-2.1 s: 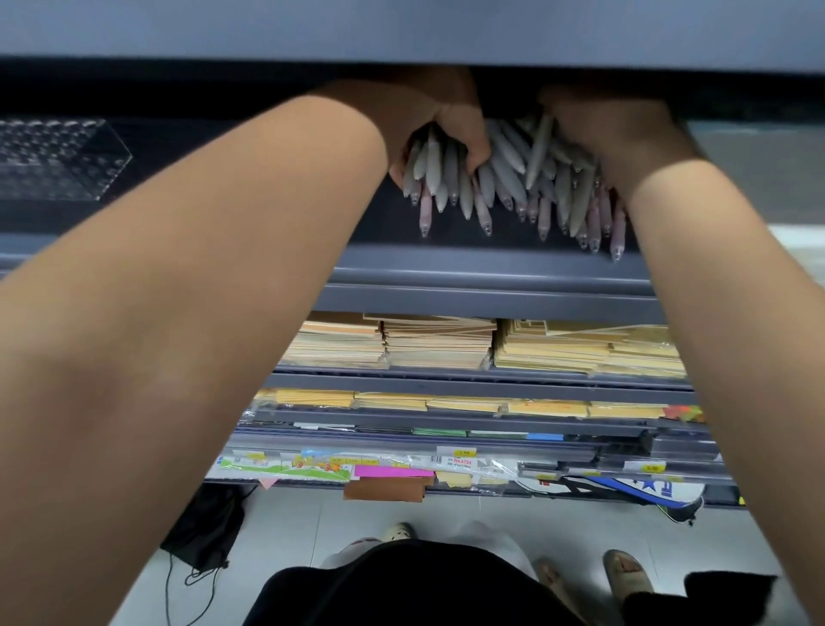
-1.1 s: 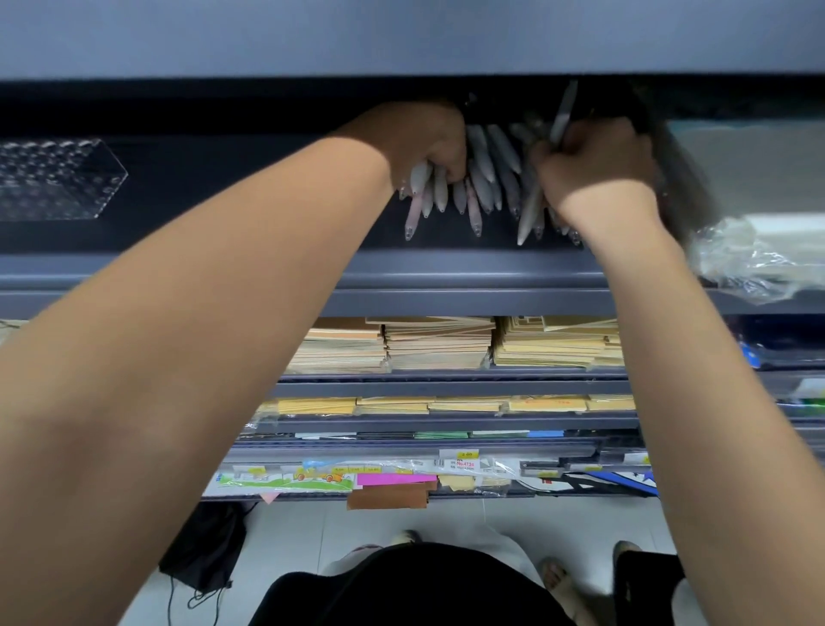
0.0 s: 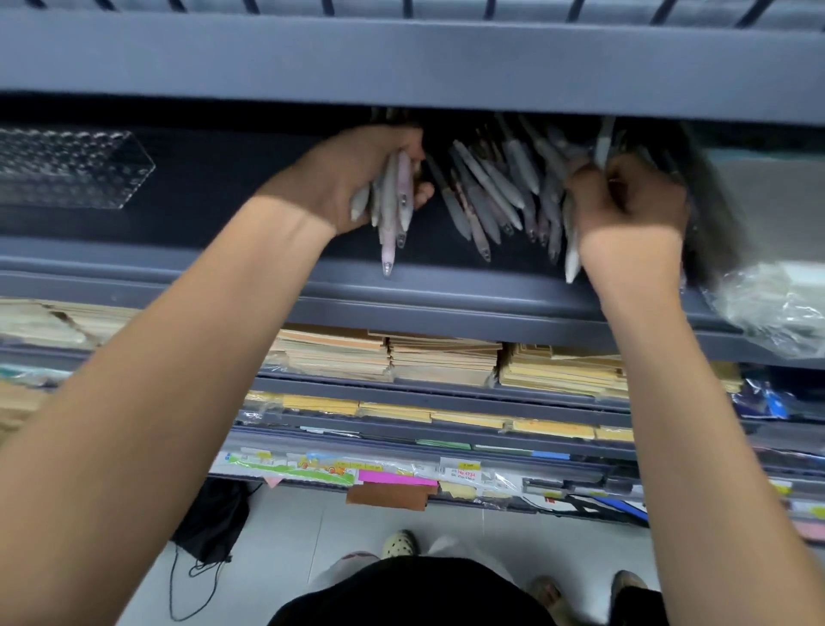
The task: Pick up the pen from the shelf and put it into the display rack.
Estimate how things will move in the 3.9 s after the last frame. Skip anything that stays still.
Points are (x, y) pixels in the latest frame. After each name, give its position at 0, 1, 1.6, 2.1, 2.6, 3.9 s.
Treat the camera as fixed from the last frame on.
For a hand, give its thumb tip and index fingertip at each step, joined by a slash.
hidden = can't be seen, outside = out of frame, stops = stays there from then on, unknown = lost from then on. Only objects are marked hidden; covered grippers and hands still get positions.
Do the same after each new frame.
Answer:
bunch of gray and pink pens: (389, 194) outside outside outside outside outside
light gray pen: (588, 196) (124, 371) outside outside outside outside
left hand: (421, 154)/(410, 160) outside outside outside outside outside
right hand: (584, 163)/(589, 209) (128, 377)/(72, 356) outside outside outside outside

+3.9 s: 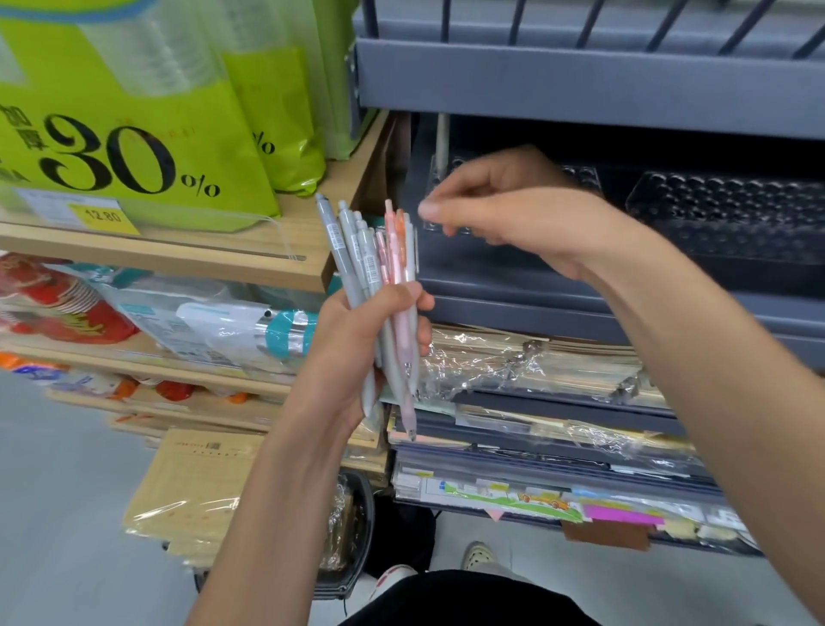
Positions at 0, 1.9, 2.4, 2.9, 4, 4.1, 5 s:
bunch of gray and pink pens: (379, 303) (388, 310) (385, 318) (374, 318) (511, 308) (521, 311) (528, 318)
light gray pen: (411, 265) (455, 146) (449, 149) (442, 153) stops
pink pen: hidden (413, 291) (412, 295) (409, 293) (610, 240) (633, 234) (690, 167)
left hand: (420, 290)/(425, 296) (428, 285)/(427, 294) (425, 289)/(414, 303) (416, 292)/(408, 291) (572, 293)/(544, 291) (573, 296)/(555, 297) (558, 293)/(558, 300)
right hand: (418, 209)/(428, 219) (495, 112)/(475, 138) unknown

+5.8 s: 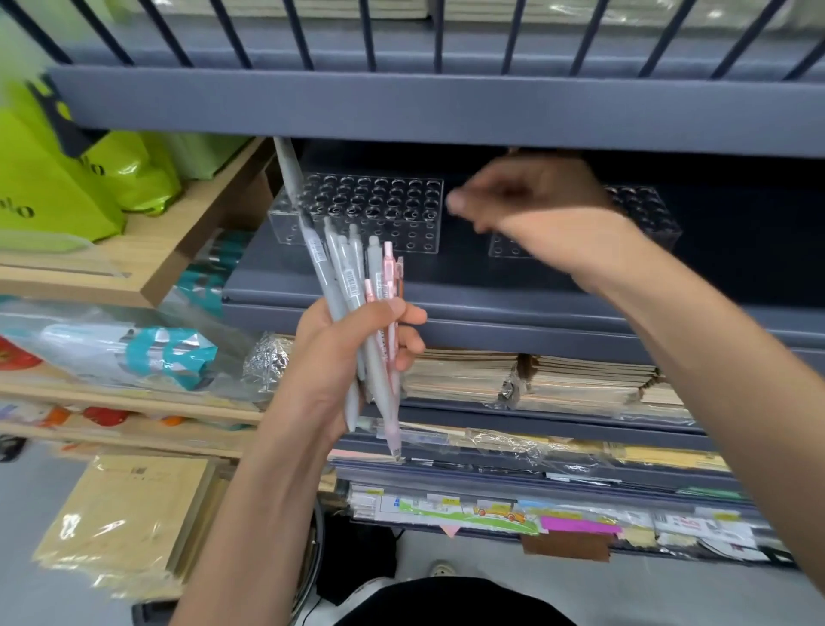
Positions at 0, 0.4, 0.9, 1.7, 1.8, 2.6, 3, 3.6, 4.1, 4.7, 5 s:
bunch of gray and pink pens: (363, 329) (400, 333) (416, 332) (386, 346) (385, 353) (375, 339) (362, 337) (313, 335) (260, 342) (197, 364) (180, 354)
pink pen: (391, 294) (433, 309) (507, 248) (522, 177) (514, 176) (504, 186) (501, 177) stops
light gray pen: hidden hidden (443, 277) (411, 293) (407, 297) (404, 289) (389, 289) (351, 324) (305, 283) (296, 188) (265, 161)
left hand: (404, 307)/(416, 318) (435, 301)/(445, 297) (454, 309)/(452, 309) (422, 323)/(431, 327) (418, 326)/(435, 337) (415, 318)/(426, 323) (398, 319)/(411, 326) (349, 322)/(347, 314) (299, 327)/(285, 321) (238, 341)/(226, 349) (224, 334)/(207, 341)
right hand: (444, 198)/(453, 206) (433, 265)/(442, 267) (545, 192)/(552, 201) (554, 147)/(545, 150) (546, 143)/(534, 154) (519, 124)/(523, 135) (478, 183)/(484, 197) (380, 269)/(379, 277) (351, 219)/(339, 225) (346, 172)/(343, 155) (301, 141)/(318, 158)

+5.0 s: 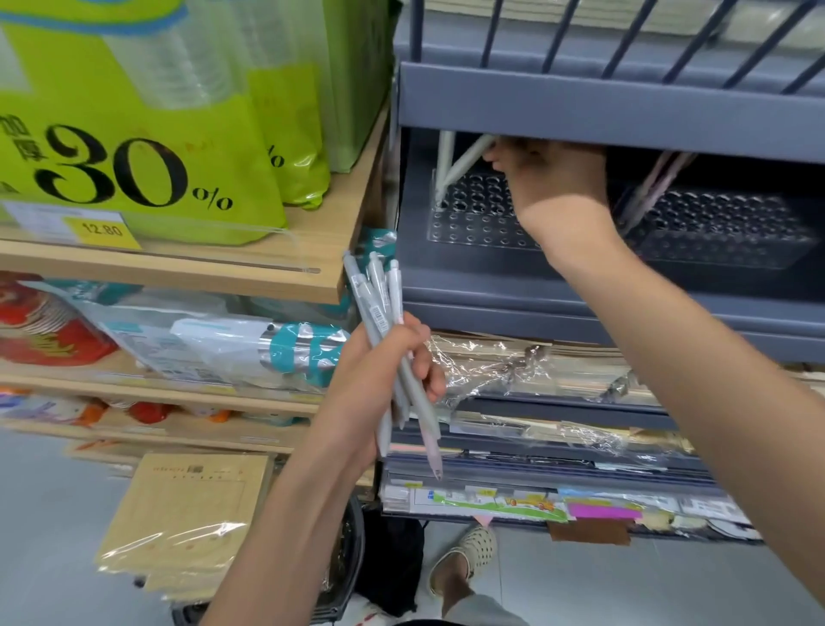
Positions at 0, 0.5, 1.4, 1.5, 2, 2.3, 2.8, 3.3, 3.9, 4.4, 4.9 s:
bunch of gray and pink pens: (389, 351) (394, 341) (428, 344) (431, 341) (427, 355) (407, 355) (395, 353) (398, 359) (391, 370) (391, 383) (494, 367)
light gray pen: (468, 160) (442, 178) stops
light gray pen: hidden (406, 282) (450, 304) (456, 296) (473, 257) (491, 190) (451, 178) (445, 182) stops
pink pen: hidden hidden hidden hidden hidden hidden hidden hidden (412, 411) (413, 424) (503, 414)
left hand: (429, 331)/(421, 339) (433, 319)/(422, 318) (479, 334)/(464, 320) (481, 328)/(469, 319) (457, 336)/(461, 322) (440, 330)/(429, 335) (428, 325)/(443, 336) (435, 330)/(429, 331) (435, 343)/(428, 340) (441, 362)/(427, 358) (548, 363)/(537, 353)
right hand: (499, 142)/(493, 158) (449, 135)/(450, 161) (455, 268)/(453, 279) (464, 256)/(459, 264) (472, 231)/(476, 229) (518, 159)/(516, 156) (464, 133)/(461, 158) (449, 141)/(453, 174) (449, 139)/(450, 156) (459, 212)/(459, 218) (531, 345)/(525, 344)

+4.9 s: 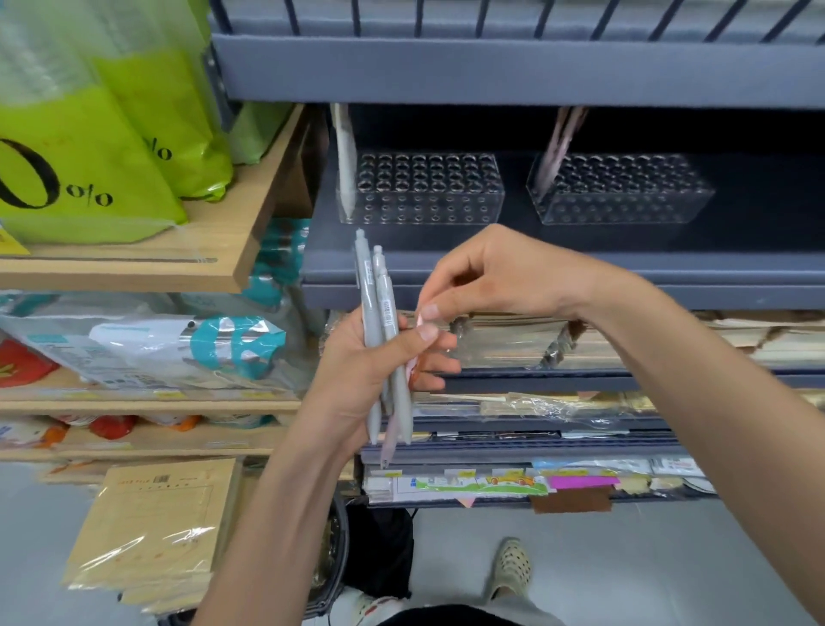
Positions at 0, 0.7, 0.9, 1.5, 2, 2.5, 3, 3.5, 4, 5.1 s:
bunch of gray and pink pens: (384, 338) (521, 299) (526, 302) (481, 316) (455, 328) (401, 341) (321, 358) (287, 360) (284, 360) (331, 360)
pink pen: (405, 385) (560, 269) (609, 224) (567, 156) (560, 165) (569, 150) stops
light gray pen: hidden hidden hidden (519, 307) (497, 326) (435, 350) (368, 316) (412, 138) (363, 136) (349, 144)
light gray pen: hidden hidden hidden hidden (457, 305) (409, 317) (331, 333) (298, 340) (305, 340) (369, 337)
left hand: (435, 330)/(426, 321) (569, 271)/(550, 281) (570, 265)/(557, 280) (493, 298)/(495, 309) (482, 301)/(485, 314) (425, 309)/(436, 321) (352, 333)/(358, 349) (305, 323)/(300, 340) (305, 329)/(316, 343) (355, 332)/(374, 348)
right hand: (424, 314)/(420, 314) (580, 238)/(562, 236) (636, 179)/(633, 188) (598, 114)/(582, 141) (569, 105)/(576, 102) (449, 289)/(445, 289) (402, 270)/(397, 272) (457, 115)/(452, 115) (384, 104)/(381, 134) (386, 285)/(388, 289)

